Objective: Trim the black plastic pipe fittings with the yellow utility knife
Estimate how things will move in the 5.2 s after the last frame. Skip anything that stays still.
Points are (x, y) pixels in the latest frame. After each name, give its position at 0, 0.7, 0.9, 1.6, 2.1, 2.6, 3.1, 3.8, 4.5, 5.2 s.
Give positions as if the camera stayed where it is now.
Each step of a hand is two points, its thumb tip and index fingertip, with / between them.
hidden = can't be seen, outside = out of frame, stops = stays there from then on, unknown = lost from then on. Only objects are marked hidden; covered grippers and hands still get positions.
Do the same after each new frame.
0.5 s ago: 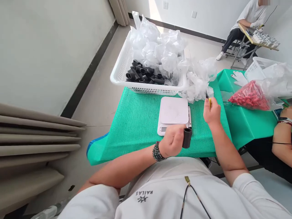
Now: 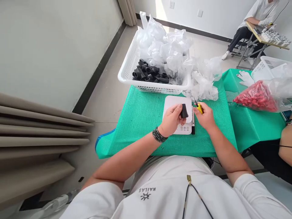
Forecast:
black plastic pipe fitting: (184, 111) (184, 116) (184, 118) (185, 120) (185, 120) (184, 122) (184, 124) (183, 122) (181, 122) (186, 96)
yellow and black utility knife: (199, 108) (194, 128) (194, 128) (195, 124) (194, 124) (190, 130) (194, 127) (189, 134) (190, 135) (191, 113)
left hand: (184, 104)/(184, 114) (186, 104)/(182, 120) (185, 106)/(183, 121) (189, 110)/(184, 122) (189, 110)/(183, 122) unknown
right hand: (193, 108)/(194, 107) (190, 117)/(190, 125) (188, 119)/(191, 126) (188, 122)/(194, 126) (188, 123)/(193, 126) (186, 124)/(188, 129) (188, 127)/(191, 130) (186, 125)/(187, 131) (185, 125)/(186, 132) (189, 100)/(187, 109)

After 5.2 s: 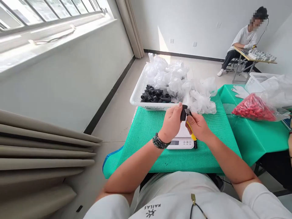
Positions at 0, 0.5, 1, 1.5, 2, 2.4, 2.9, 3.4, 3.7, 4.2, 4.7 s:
black plastic pipe fitting: (184, 113) (179, 120) (183, 120) (184, 121) (184, 121) (184, 121) (185, 122) (185, 121) (186, 124) (186, 122) (182, 119)
yellow and black utility knife: (190, 127) (188, 124) (195, 126) (196, 126) (196, 126) (197, 126) (197, 127) (197, 126) (198, 124) (207, 117) (206, 116)
left hand: (184, 100)/(179, 117) (181, 116)/(177, 124) (185, 122)/(183, 120) (186, 123)/(184, 120) (186, 124)/(185, 121) (187, 124)/(185, 121) (187, 124)/(185, 122) (187, 124)/(186, 121) (187, 126)/(187, 123) (186, 124)/(187, 122) (181, 118)/(182, 118)
right hand: (187, 115)/(187, 124) (184, 123)/(187, 129) (186, 122)/(188, 120) (188, 121)/(190, 121) (188, 122)/(191, 122) (188, 122)/(191, 123) (188, 122)/(191, 124) (188, 122)/(191, 124) (190, 121)/(193, 122) (202, 111)/(204, 113) (205, 110)/(206, 111)

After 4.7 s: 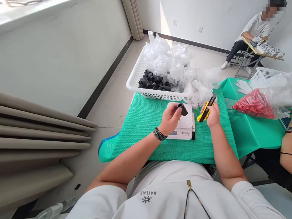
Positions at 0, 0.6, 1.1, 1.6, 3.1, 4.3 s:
black plastic pipe fitting: (182, 109) (182, 106) (182, 110) (183, 120) (182, 124) (181, 122)
yellow and black utility knife: (207, 109) (202, 121) (222, 105) (209, 119) (205, 129) (203, 128)
left hand: (181, 108)/(182, 109) (185, 109)/(181, 107) (185, 115)/(184, 110) (184, 107)/(188, 123) (181, 107)/(187, 122) (179, 106)/(187, 119)
right hand: (207, 103)/(207, 104) (197, 111)/(194, 109) (213, 110)/(202, 108) (198, 115)/(196, 114) (191, 124)/(195, 123) (190, 123)/(193, 121)

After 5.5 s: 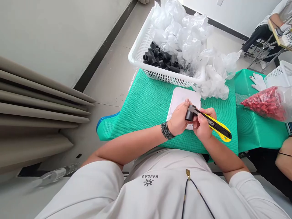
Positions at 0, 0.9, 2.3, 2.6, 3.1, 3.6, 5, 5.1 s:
black plastic pipe fitting: (190, 113) (192, 116) (191, 112) (192, 110) (190, 112) (197, 106) (199, 112) (199, 112)
yellow and black utility knife: (213, 124) (214, 130) (215, 130) (216, 128) (216, 128) (227, 120) stops
left hand: (190, 94)/(194, 109) (192, 97)/(194, 112) (197, 97)/(196, 111) (192, 92)/(199, 109) (196, 96)/(197, 113) (199, 104)/(200, 99) (207, 120)/(199, 113) (206, 120)/(199, 113)
right hand: (200, 115)/(202, 115) (199, 119)/(202, 119) (198, 121)/(202, 118) (202, 118)/(205, 115) (202, 119)/(204, 116) (217, 108)/(218, 108) (214, 111)/(215, 112) (214, 112)/(216, 112)

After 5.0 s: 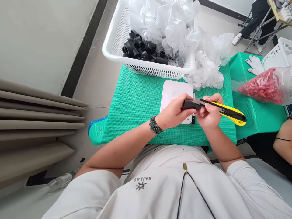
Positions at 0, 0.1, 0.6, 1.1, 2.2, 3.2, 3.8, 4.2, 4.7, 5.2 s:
black plastic pipe fitting: (191, 105) (190, 105) (191, 106) (190, 106) (190, 107) (191, 109) stops
yellow and black utility knife: (222, 110) (222, 110) (223, 111) (222, 111) (219, 108) (215, 107) (214, 106) (214, 106) (215, 108) (216, 110)
left hand: (199, 113)/(192, 106) (199, 113)/(192, 106) (196, 111)/(191, 107) (197, 111)/(191, 108) (195, 113)/(190, 109) (194, 117)/(189, 113) (194, 117)/(189, 114) (193, 115)/(189, 113) (192, 116)/(188, 113) (193, 117)/(190, 116)
right hand: (207, 102)/(208, 103) (207, 103)/(209, 103) (207, 104)/(209, 103) (206, 104)/(208, 104) (203, 103)/(206, 104) (201, 106)/(202, 105) (200, 106)/(202, 105) (201, 105)/(203, 104) (201, 104)/(203, 105) (200, 106)/(202, 106)

